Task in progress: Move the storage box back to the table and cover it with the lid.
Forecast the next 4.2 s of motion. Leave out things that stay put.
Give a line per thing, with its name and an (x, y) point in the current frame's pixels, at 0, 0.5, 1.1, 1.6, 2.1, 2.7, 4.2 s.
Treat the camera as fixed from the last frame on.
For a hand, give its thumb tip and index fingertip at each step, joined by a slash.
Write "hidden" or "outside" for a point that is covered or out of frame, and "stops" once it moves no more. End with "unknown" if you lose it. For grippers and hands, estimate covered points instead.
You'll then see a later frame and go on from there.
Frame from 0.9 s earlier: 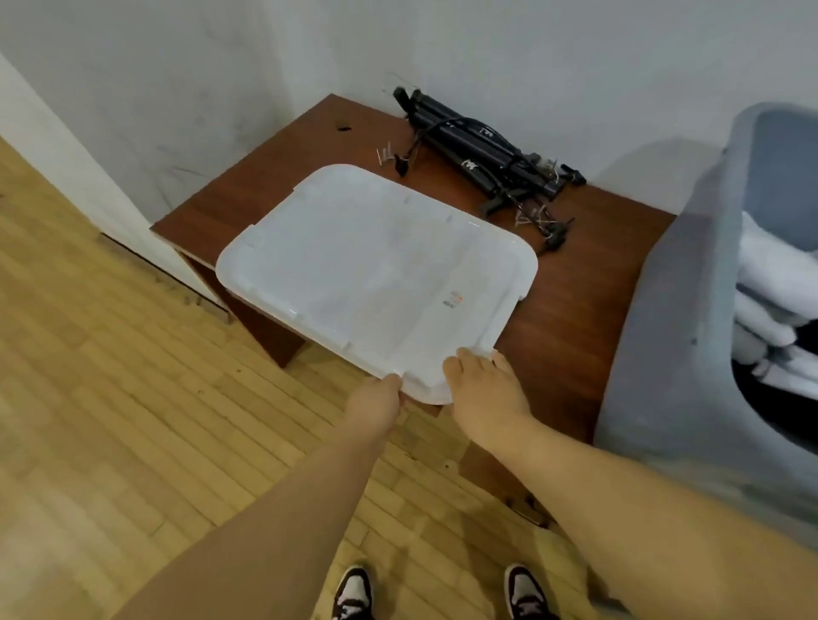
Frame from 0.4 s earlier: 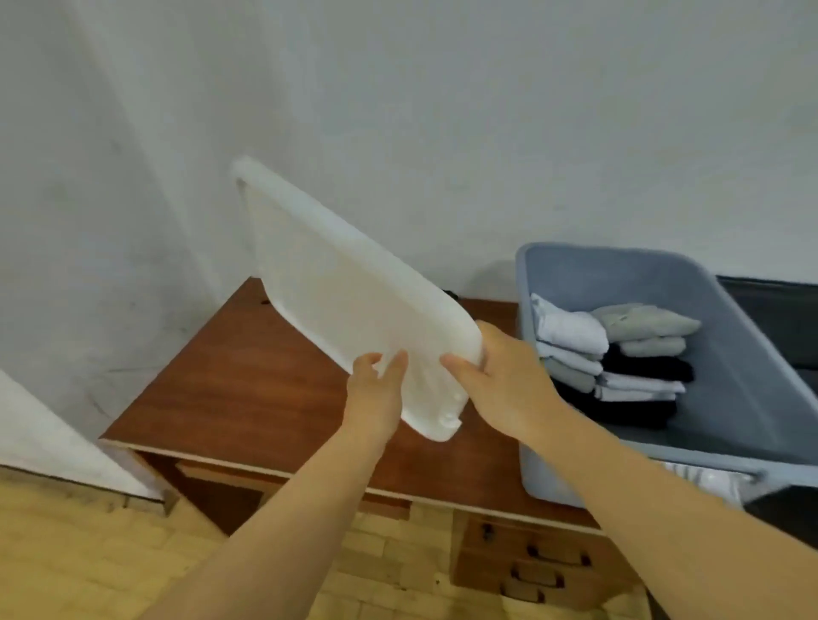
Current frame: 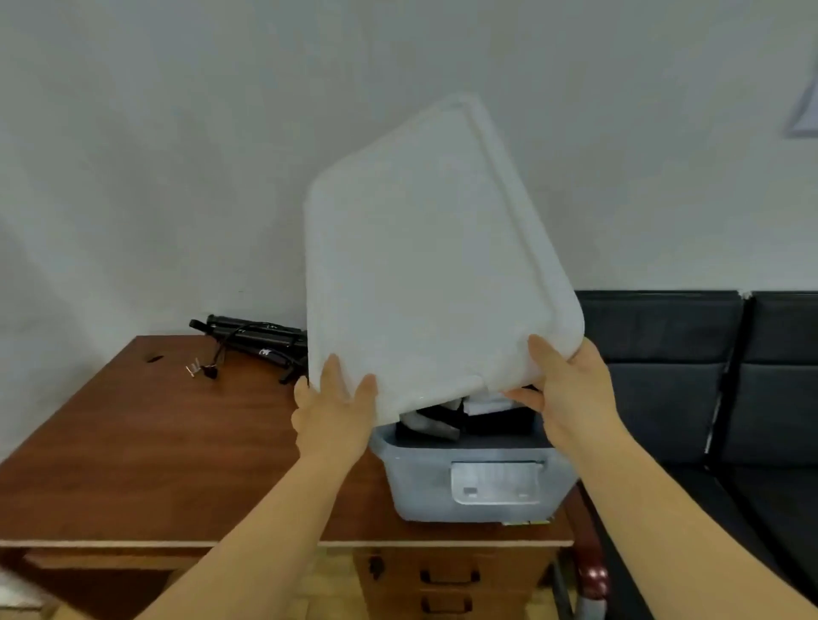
white plastic box lid: (432, 275) (463, 358) (474, 361) (476, 359) (477, 355) (470, 360) (470, 360)
left hand: (368, 371)/(330, 353) (394, 420)/(387, 397) (447, 433)/(439, 405) (473, 464)/(448, 417) (470, 434)/(455, 413) (453, 378)/(437, 349) (441, 272)/(444, 270)
right hand: (530, 340)/(541, 319) (593, 409)/(618, 457) (539, 438)/(528, 479) (517, 432)/(507, 453) (522, 426)/(503, 462) (490, 378)/(484, 370) (462, 271)/(461, 274)

